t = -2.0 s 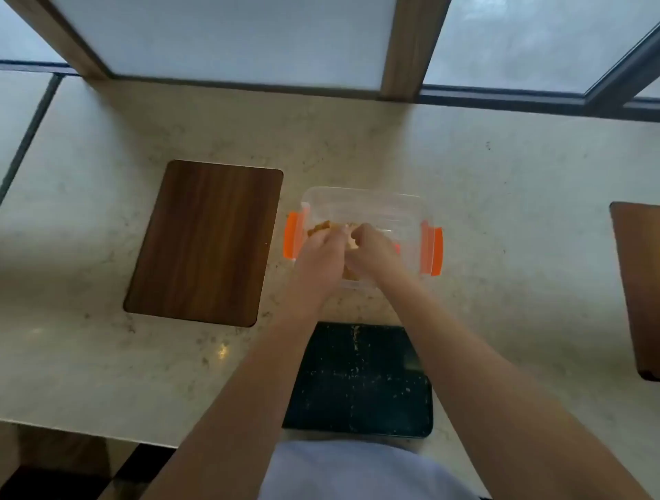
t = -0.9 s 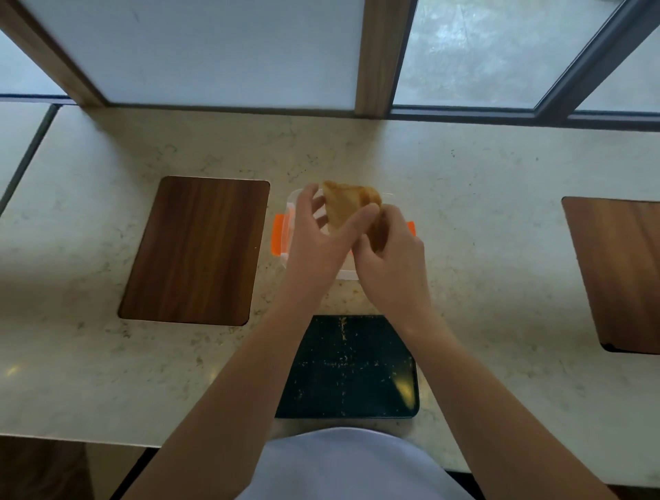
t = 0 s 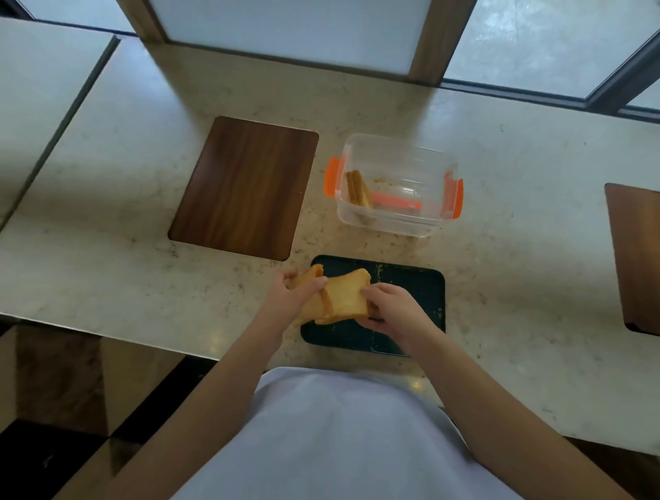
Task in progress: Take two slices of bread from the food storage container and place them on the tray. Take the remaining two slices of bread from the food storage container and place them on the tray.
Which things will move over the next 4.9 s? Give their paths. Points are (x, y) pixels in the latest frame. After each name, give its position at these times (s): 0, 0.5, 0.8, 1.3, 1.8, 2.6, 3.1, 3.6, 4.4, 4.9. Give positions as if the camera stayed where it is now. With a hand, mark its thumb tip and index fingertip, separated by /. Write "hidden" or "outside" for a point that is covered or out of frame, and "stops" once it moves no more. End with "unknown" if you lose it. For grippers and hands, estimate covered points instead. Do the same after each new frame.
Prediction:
slice of bread: (344, 296) (350, 283) (351, 282) (342, 277) stops
slice of bread: (308, 292) (295, 305) (293, 302) (295, 295) (297, 296) (349, 319) (340, 321) (333, 322) stops
slice of bread: (362, 190) (362, 190) (362, 190) (362, 190) (362, 190) (362, 190) (362, 190) (362, 190) (362, 190) (375, 206)
slice of bread: (353, 189) (353, 189) (353, 189) (353, 189) (353, 189) (353, 189) (353, 189) (353, 189) (353, 189) (368, 206)
left hand: (331, 276)/(300, 270) (302, 281)/(277, 281) (299, 277)/(271, 278) (300, 269)/(272, 273) (302, 271)/(282, 273) (326, 308)/(327, 307) (320, 311)/(320, 313) (324, 310)/(318, 313) (384, 153)/(382, 163) (392, 149)/(380, 170)
right hand: (360, 289)/(354, 291) (365, 285)/(372, 286) (356, 297)/(379, 277) (340, 296)/(371, 265) (334, 297)/(366, 264) (370, 331)/(364, 322) (362, 327)/(365, 321) (360, 321)/(359, 324) (384, 179)/(380, 179) (361, 184)/(363, 198)

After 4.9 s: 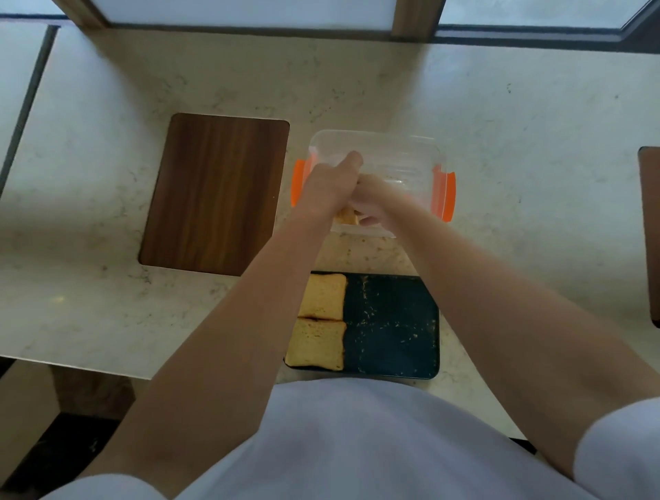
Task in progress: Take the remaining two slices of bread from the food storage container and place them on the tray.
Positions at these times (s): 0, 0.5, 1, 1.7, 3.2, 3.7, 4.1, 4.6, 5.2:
slice of bread: (351, 215) (372, 182) (390, 276) (400, 336) (405, 299) (401, 311) (401, 318) stops
slice of bread: (342, 216) (365, 182) (365, 277) (319, 329) (309, 322) (309, 330) (336, 343) (378, 371) (390, 374)
dark green tray: (363, 325) (363, 325) (363, 325) (363, 325) (363, 325) (357, 328) (352, 343) stops
left hand: (359, 154)/(351, 174) (383, 133)/(385, 145) (421, 338)/(379, 244) (343, 362)/(311, 301) (334, 341)/(298, 289) (331, 347)/(297, 298) (360, 361)/(326, 302) (378, 361)/(348, 316) (368, 348)/(364, 343)
right hand: (333, 190)/(339, 203) (365, 152)/(355, 157) (398, 279)/(391, 267) (421, 323)/(418, 325) (406, 324)/(424, 290) (400, 337)/(421, 304) (378, 338)/(385, 332) (400, 369)/(401, 364) (419, 374)/(420, 360)

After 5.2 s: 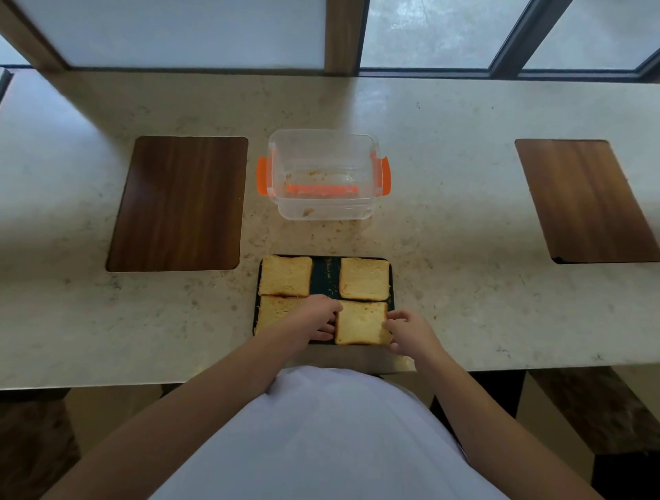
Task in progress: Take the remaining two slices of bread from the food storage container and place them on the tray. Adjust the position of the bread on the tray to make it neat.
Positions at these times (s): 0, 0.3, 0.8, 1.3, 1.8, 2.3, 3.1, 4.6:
left hand: (339, 307)/(336, 308) (340, 305)/(334, 307) (340, 313)/(339, 307) (274, 281)/(273, 275) (257, 299)/(265, 303) (262, 291)/(269, 293) (278, 272)/(280, 279) (281, 281)/(281, 279)
right hand: (386, 323)/(386, 315) (386, 325)/(384, 311) (374, 330)/(379, 309) (385, 309)/(397, 294) (384, 298)/(389, 291) (379, 276)/(390, 260) (310, 286)/(316, 286) (310, 293)/(320, 287)

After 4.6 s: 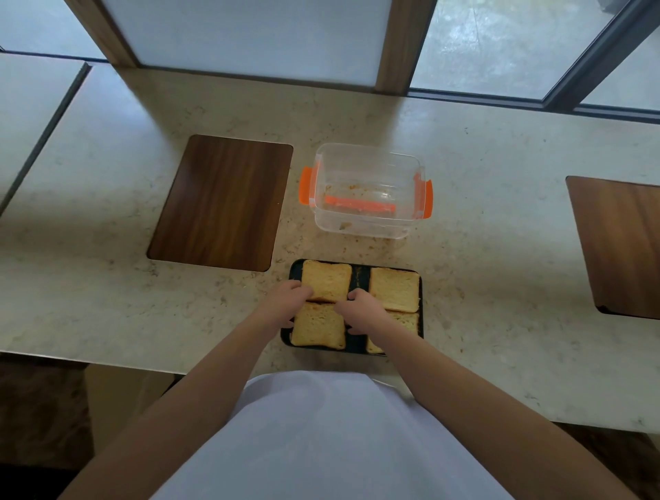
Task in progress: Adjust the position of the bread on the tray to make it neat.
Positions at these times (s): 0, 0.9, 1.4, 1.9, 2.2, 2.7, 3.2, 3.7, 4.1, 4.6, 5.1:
slice of bread: (319, 325) (320, 325) (337, 330) stops
left hand: (311, 291)/(309, 289) (310, 290)/(308, 285) (379, 290)/(376, 283) (381, 289)/(374, 280) (380, 285)/(373, 280) (377, 278)/(365, 275) (376, 295)/(358, 295) (371, 287)/(359, 292) (373, 284)/(362, 289) (378, 286)/(367, 284) (379, 287)/(366, 286)
right hand: (337, 307)/(346, 302) (340, 301)/(352, 293) (412, 313)/(425, 303) (416, 312)/(421, 305) (412, 308)/(415, 305) (405, 302)/(409, 293) (409, 328)/(415, 322) (410, 315)/(417, 308) (401, 312)/(410, 302) stops

